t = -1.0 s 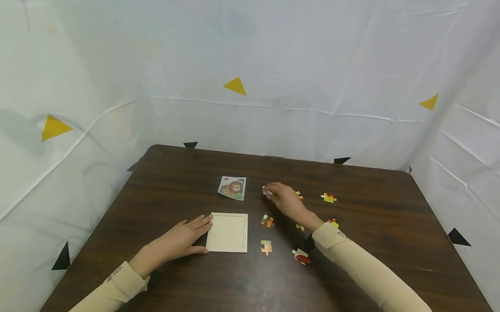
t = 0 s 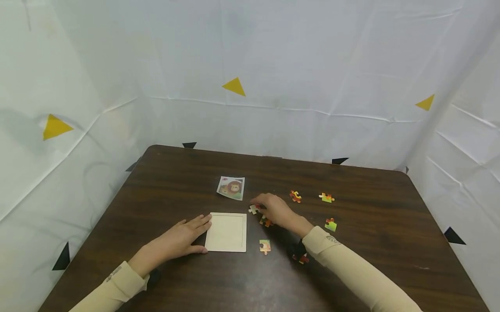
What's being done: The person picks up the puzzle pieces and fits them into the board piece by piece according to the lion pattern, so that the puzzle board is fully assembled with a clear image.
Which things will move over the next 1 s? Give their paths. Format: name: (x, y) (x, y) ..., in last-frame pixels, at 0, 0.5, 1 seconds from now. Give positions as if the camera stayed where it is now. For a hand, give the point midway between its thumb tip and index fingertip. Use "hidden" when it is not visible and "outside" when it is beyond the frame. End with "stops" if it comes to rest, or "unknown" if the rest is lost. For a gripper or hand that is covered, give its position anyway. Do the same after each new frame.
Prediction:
white puzzle piece with pink mark: (254, 209) (252, 208) (242, 204)
right hand: (256, 204) (252, 203) (244, 199)

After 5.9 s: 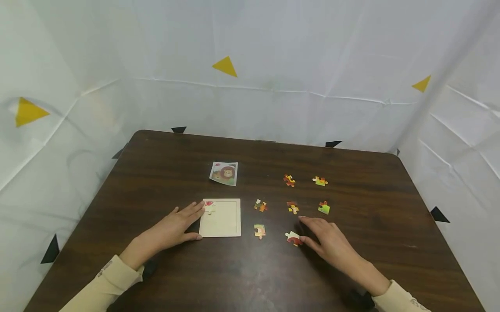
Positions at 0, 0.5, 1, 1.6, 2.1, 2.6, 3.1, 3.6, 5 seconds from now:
white and red-brown mane puzzle piece: (294, 238) (294, 238) (291, 238) (289, 236) (280, 218) (248, 205) (228, 205) (220, 205) (219, 205)
right hand: (300, 225) (294, 238) (292, 240) (291, 236) (281, 219) (253, 209) (234, 205) (227, 206) (225, 210)

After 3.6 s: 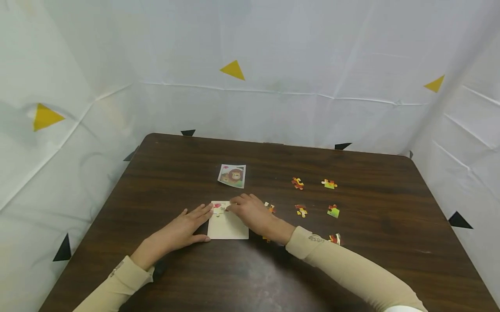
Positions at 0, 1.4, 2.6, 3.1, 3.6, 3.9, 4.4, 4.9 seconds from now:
right hand: (235, 208) (233, 212) (233, 211) (237, 208) (274, 188) (297, 180) (330, 196) (341, 227)

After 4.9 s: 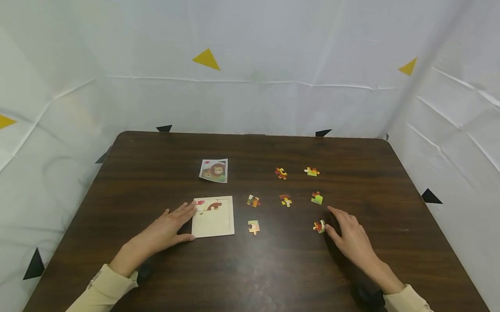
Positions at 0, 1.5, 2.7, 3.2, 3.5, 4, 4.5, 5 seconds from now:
brown, white and dark green corner puzzle piece: (319, 226) (315, 224) (269, 199) (248, 200) (236, 201) (226, 204) stops
right hand: (325, 215) (314, 220) (268, 196) (246, 196) (236, 198) (227, 203) stops

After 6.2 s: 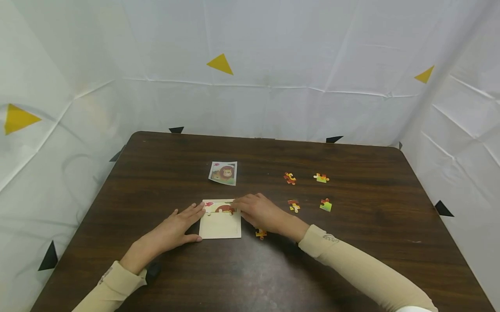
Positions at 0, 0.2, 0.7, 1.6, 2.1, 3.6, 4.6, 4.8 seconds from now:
right hand: (238, 208) (238, 213) (236, 216) (234, 217) (235, 215) (325, 189) (277, 205) (266, 204)

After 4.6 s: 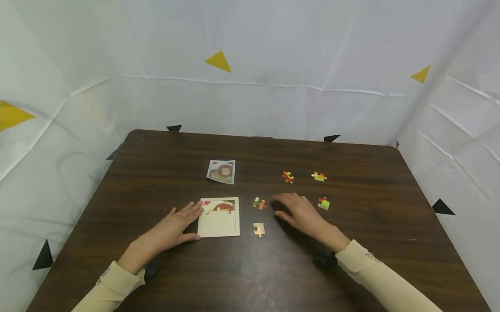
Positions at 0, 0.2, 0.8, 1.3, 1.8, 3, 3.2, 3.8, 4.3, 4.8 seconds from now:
orange, green and white puzzle piece: (259, 203) (259, 203) (259, 204) (251, 208) (235, 211) (211, 216) (210, 217) stops
right hand: (276, 204) (264, 203) (259, 202) (252, 206) (239, 207) (215, 212) (213, 214) (210, 213) (214, 221) (212, 226)

